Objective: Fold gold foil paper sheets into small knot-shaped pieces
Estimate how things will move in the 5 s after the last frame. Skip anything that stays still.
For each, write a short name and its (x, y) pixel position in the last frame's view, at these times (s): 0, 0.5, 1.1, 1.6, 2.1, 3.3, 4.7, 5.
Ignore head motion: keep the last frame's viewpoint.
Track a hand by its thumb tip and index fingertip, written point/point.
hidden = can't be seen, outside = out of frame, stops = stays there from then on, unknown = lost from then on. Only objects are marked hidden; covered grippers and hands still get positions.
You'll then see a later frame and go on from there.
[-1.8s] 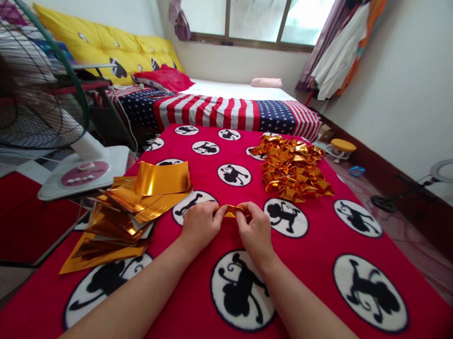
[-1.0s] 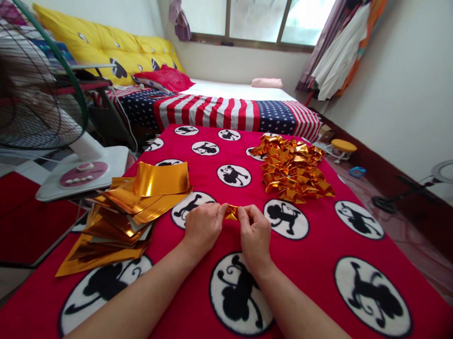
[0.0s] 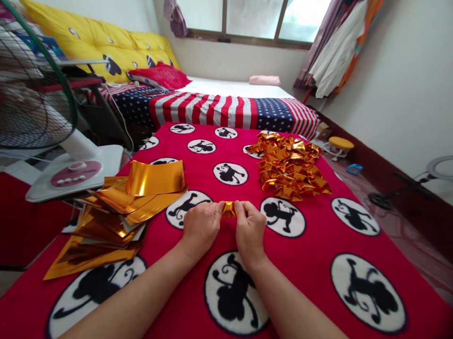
small folded gold foil knot: (229, 208) (226, 206) (225, 205) (225, 206) (223, 207) (222, 206) (230, 185) (244, 159)
left hand: (222, 203)/(219, 216) (219, 200)/(217, 215) (218, 199)/(214, 214) (217, 198)/(216, 215) (214, 197)/(213, 214) (216, 198)/(212, 210) (217, 189)/(216, 194) (234, 161)/(231, 164)
right hand: (239, 202)/(233, 213) (237, 202)/(229, 213) (236, 201)/(229, 212) (237, 202)/(228, 211) (234, 202)/(227, 210) (233, 202)/(234, 209) (241, 204)/(241, 205) (236, 208)/(234, 206)

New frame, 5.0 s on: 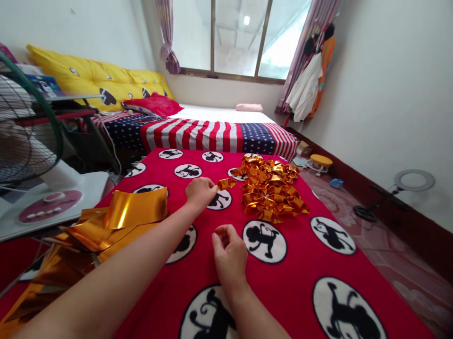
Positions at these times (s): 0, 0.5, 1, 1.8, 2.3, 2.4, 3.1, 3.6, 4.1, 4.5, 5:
small folded gold foil knot: (226, 184) (239, 173) hidden hidden hidden hidden hidden hidden hidden hidden hidden
gold foil sheet with white back: (137, 207) (137, 207) (137, 207) (145, 209) (142, 209) (142, 210) (196, 226) (207, 230) (200, 234) (196, 225) (209, 234)
left hand: (217, 186)/(214, 189) (232, 174)/(230, 174) (180, 187)/(182, 178) (140, 217)/(138, 210) (137, 217)/(135, 219) (137, 215)/(134, 217) (192, 236)/(196, 235) (197, 235)/(195, 219) (188, 230)/(186, 228) (186, 227)/(183, 222) (197, 236)/(198, 229)
right hand: (217, 234)/(216, 233) (216, 235)/(213, 234) (215, 235)/(212, 235) (215, 237)/(211, 239) (214, 237)/(211, 238) (214, 237)/(211, 239) (206, 237)/(217, 217) (221, 227)/(216, 225) (219, 227)/(217, 230) (222, 225)/(226, 215) (229, 223)/(231, 217)

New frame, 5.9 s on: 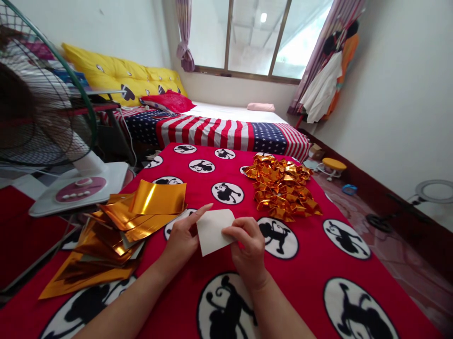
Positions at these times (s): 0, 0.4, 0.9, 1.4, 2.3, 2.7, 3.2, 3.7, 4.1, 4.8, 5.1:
gold foil sheet with white back: (216, 231) (214, 232) (212, 219) (218, 220) (214, 227) (215, 227) (216, 229) (216, 230) (218, 232) (213, 221) (216, 224)
left hand: (208, 230)/(210, 208) (209, 232)/(211, 218) (209, 226)/(213, 229) (212, 226)/(215, 223) (210, 221)/(205, 209) (209, 222)/(203, 211) (210, 224)/(207, 220) (210, 221)/(206, 221) (208, 220)/(206, 221) (200, 214)/(196, 213) (201, 216)/(198, 216)
right hand: (238, 237)/(224, 230) (230, 230)/(223, 222) (224, 229)/(218, 227) (229, 224)/(230, 224) (228, 223)/(230, 220) (229, 222)/(230, 227) (231, 221)/(231, 224) (232, 222)/(231, 225) (232, 221)/(232, 226) (208, 232)/(214, 227) (213, 229)/(215, 235)

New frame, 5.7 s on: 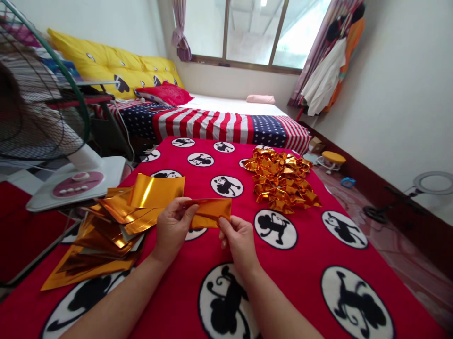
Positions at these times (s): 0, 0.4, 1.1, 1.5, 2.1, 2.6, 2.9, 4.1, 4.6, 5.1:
gold foil sheet with white back: (211, 213) (211, 207) (219, 206) (228, 211) (221, 205) (224, 210) (216, 222) (214, 221) (220, 223) (219, 211)
left hand: (197, 206)/(192, 202) (222, 223)/(218, 224) (208, 210)/(197, 228) (214, 216)/(208, 228) (208, 211)/(199, 229) (210, 215)/(201, 232) (208, 212)/(210, 217) (204, 211)/(206, 217) (213, 219)/(208, 228) (209, 213)/(206, 219)
right hand: (220, 216)/(222, 232) (223, 215)/(224, 232) (231, 213)/(233, 229) (215, 218)/(217, 238) (237, 213)/(240, 230) (237, 210)/(234, 217) (228, 216)/(228, 222) (229, 214)/(228, 214) (236, 211)/(235, 209) (219, 217)/(223, 229)

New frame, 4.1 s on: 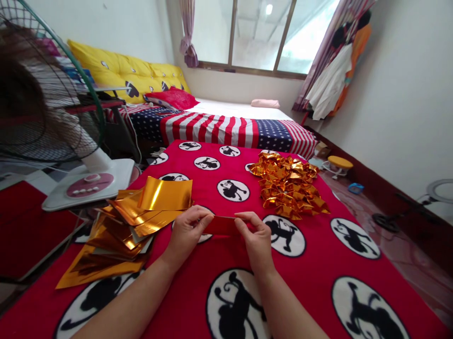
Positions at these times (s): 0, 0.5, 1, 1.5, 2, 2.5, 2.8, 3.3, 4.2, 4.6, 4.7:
gold foil sheet with white back: (222, 225) (228, 227) (227, 215) (220, 210) (223, 209) (223, 210) (221, 213) (220, 214) (221, 218) stops
left hand: (213, 215)/(214, 221) (221, 223)/(216, 232) (218, 217)/(214, 223) (224, 225)/(215, 213) (218, 218)/(209, 204) (216, 219)/(204, 196) (217, 221)/(206, 196) (209, 227)/(215, 217) (210, 231)/(216, 231) (207, 228)/(204, 232) (207, 227)/(204, 232)
right hand: (237, 219)/(236, 218) (244, 215)/(242, 214) (228, 222)/(232, 234) (234, 219)/(236, 232) (236, 218)/(241, 213) (242, 217)/(244, 210) (243, 217)/(243, 215) (241, 230)/(235, 230) (236, 229)/(233, 235) (234, 229)/(238, 236) (234, 229)/(238, 236)

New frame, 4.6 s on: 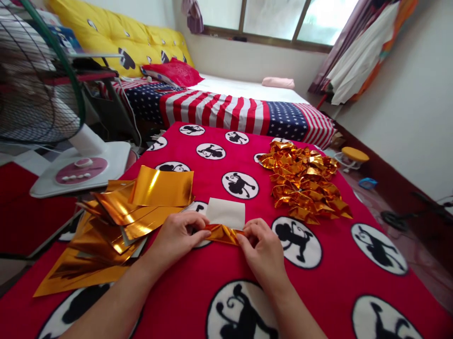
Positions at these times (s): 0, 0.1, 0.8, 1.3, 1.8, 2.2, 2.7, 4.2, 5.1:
left hand: (210, 231)/(205, 235) (210, 230)/(206, 235) (208, 229)/(203, 238) (206, 230)/(202, 237) (206, 226)/(201, 236) (207, 228)/(202, 237) (207, 227)/(211, 228) (207, 233)/(214, 229) (248, 283)/(243, 229)
right hand: (241, 233)/(244, 242) (240, 233)/(245, 242) (243, 232)/(247, 242) (243, 234)/(247, 242) (244, 234)/(247, 242) (244, 234)/(247, 243) (245, 235)/(243, 234) (179, 286)/(210, 234) (222, 275)/(226, 235)

